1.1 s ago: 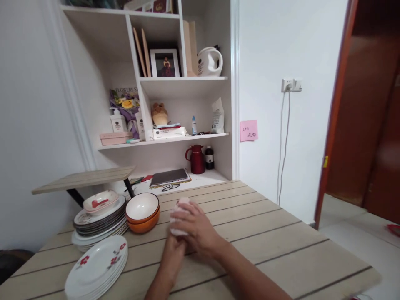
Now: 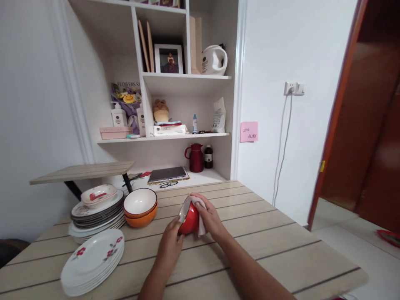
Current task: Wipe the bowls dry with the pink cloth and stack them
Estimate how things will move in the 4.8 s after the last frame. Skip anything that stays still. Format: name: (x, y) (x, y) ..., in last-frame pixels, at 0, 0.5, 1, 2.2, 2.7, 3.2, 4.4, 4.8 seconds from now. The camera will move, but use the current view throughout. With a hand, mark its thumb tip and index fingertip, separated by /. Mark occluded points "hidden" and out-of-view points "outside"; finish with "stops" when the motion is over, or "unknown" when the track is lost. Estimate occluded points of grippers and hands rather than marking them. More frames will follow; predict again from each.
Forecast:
red bowl with white interior: (189, 217) (191, 218) (193, 218) hidden (195, 221) hidden (177, 230) (192, 221)
pink cloth: (201, 214) (180, 212) (205, 212) (176, 213) (209, 226) (184, 210) (178, 210) (202, 213)
left hand: (183, 238)/(186, 220) (190, 237)/(191, 237) (198, 235)/(197, 240) (187, 229)/(186, 221) (198, 238)/(199, 233) (192, 225)/(189, 216) (190, 232)/(189, 221) (198, 236)/(198, 230)
right hand: (195, 203)/(190, 196) (180, 232)/(171, 221) (199, 202)/(192, 199) (174, 243)/(165, 228) (202, 199)/(192, 201) (177, 223)/(171, 217) (179, 228)/(170, 215) (198, 201)/(190, 198)

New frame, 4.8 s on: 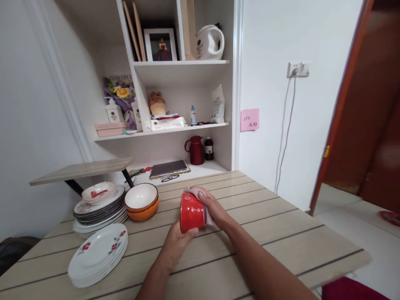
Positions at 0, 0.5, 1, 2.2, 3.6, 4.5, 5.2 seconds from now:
red bowl with white interior: (193, 212) (182, 217) (177, 215) (189, 210) (188, 209) (181, 210) (188, 207)
pink cloth: (203, 204) (189, 200) (188, 198) hidden (194, 219) (193, 213) (193, 213)
left hand: (200, 227)/(199, 221) (181, 214)/(180, 201) (174, 210)/(174, 203) (196, 232)/(203, 222) (174, 231)/(189, 221) (203, 235)/(193, 202) (183, 222)/(193, 210)
right hand: (198, 193)/(190, 190) (189, 204)/(182, 195) (186, 201)/(181, 193) unknown

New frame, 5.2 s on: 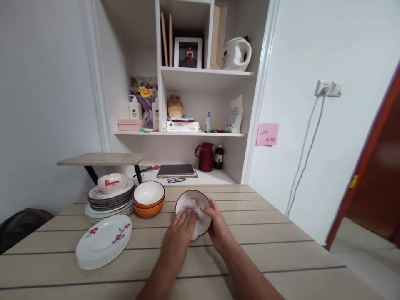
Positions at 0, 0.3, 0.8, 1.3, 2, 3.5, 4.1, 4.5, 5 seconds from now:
red bowl with white interior: (194, 211) (186, 206) (195, 215) (195, 208) (193, 206) (191, 205) (191, 210) (200, 208) (193, 202)
pink cloth: (197, 217) (185, 211) (191, 215) (201, 213) (198, 210) (196, 210) (190, 214) (207, 218) (197, 209)
left hand: (185, 225)/(197, 215) (187, 226)/(195, 211) (186, 227)/(195, 222) (200, 225)/(210, 210) (199, 222)/(207, 208) (200, 222)/(205, 205) (186, 223)/(197, 215) (201, 229)/(216, 219) (196, 219)/(203, 208)
right hand: (201, 205)/(201, 195) (194, 209)/(198, 193) (202, 208)/(198, 196) (205, 204)/(202, 191) (200, 207)/(202, 189) (202, 207)/(207, 186) (200, 208)/(204, 187) (209, 203)/(205, 191) (203, 206)/(209, 186)

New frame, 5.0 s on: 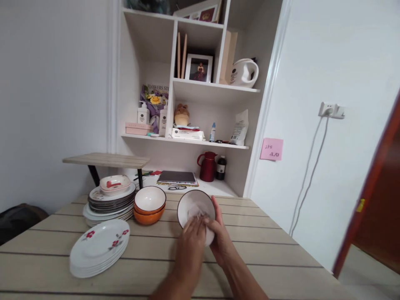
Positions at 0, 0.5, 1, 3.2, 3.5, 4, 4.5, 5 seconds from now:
red bowl with white interior: (196, 213) (198, 223) (196, 218) (195, 227) (192, 233) (183, 223) (191, 225) (187, 222)
pink cloth: (200, 221) (193, 228) (201, 229) (202, 242) (188, 230) (183, 228) (198, 236) (189, 232)
left hand: (198, 232)/(206, 221) (191, 237)/(200, 231) (198, 240)/(211, 225) (186, 253)/(206, 239) (188, 239)/(188, 237) (176, 240)/(190, 227) (189, 251)/(205, 236) (185, 244)/(194, 235)
right hand: (208, 219)/(214, 198) (208, 220)/(204, 202) (206, 219)/(205, 203) (206, 227)/(201, 205) (203, 227)/(199, 205) (202, 227)/(193, 206) (203, 222)/(201, 203) (206, 224)/(202, 203)

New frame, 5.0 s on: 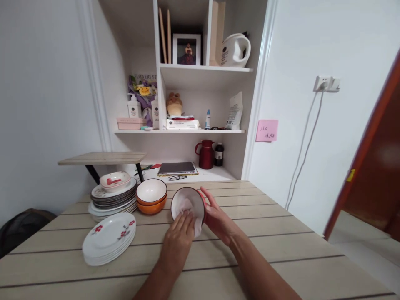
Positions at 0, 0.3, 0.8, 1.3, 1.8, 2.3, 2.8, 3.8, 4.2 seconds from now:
red bowl with white interior: (188, 208) (190, 208) (202, 207) (209, 199) (185, 228) (190, 218) (187, 216) (199, 206) (190, 209)
pink cloth: (191, 216) (191, 214) (201, 217) (204, 208) (185, 232) (189, 215) (192, 225) (198, 217) (192, 215)
left hand: (188, 227)/(196, 219) (193, 229)/(199, 217) (193, 228)/(199, 221) (180, 221)/(183, 212) (174, 228)/(177, 216) (179, 226)/(188, 212) (187, 226)/(187, 214) (168, 221)/(172, 203) (189, 234)/(190, 209)
right hand: (205, 207)/(201, 189) (196, 207)/(194, 196) (212, 206)/(207, 195) (215, 200)/(212, 192) (192, 223)/(184, 207) (197, 211)/(194, 204) (195, 205)/(193, 203) (209, 197)/(205, 200) (200, 201)/(200, 199)

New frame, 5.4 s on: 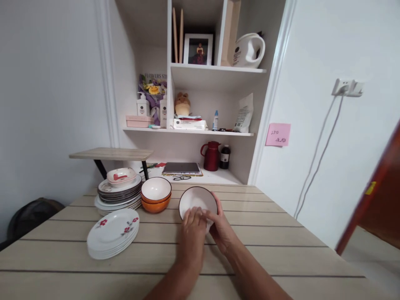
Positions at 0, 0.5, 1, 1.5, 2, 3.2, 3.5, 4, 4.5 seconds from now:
pink cloth: (200, 214) (199, 216) (212, 221) (207, 214) (191, 212) (205, 217) (200, 216) (193, 211) (204, 213)
left hand: (200, 224)/(207, 214) (193, 222)/(205, 215) (205, 231)/(214, 211) (202, 234)/(211, 208) (194, 224)/(197, 222) (197, 228)/(206, 215) (199, 225)/(204, 210) (191, 228)/(197, 222) (207, 226)/(214, 209)
right hand: (203, 211)/(209, 194) (208, 213)/(204, 198) (210, 208)/(210, 193) (212, 200)/(211, 194) (206, 205)/(205, 194) (210, 207)/(218, 188) (202, 210)/(207, 194) (206, 213)/(202, 197) (208, 209)/(207, 196)

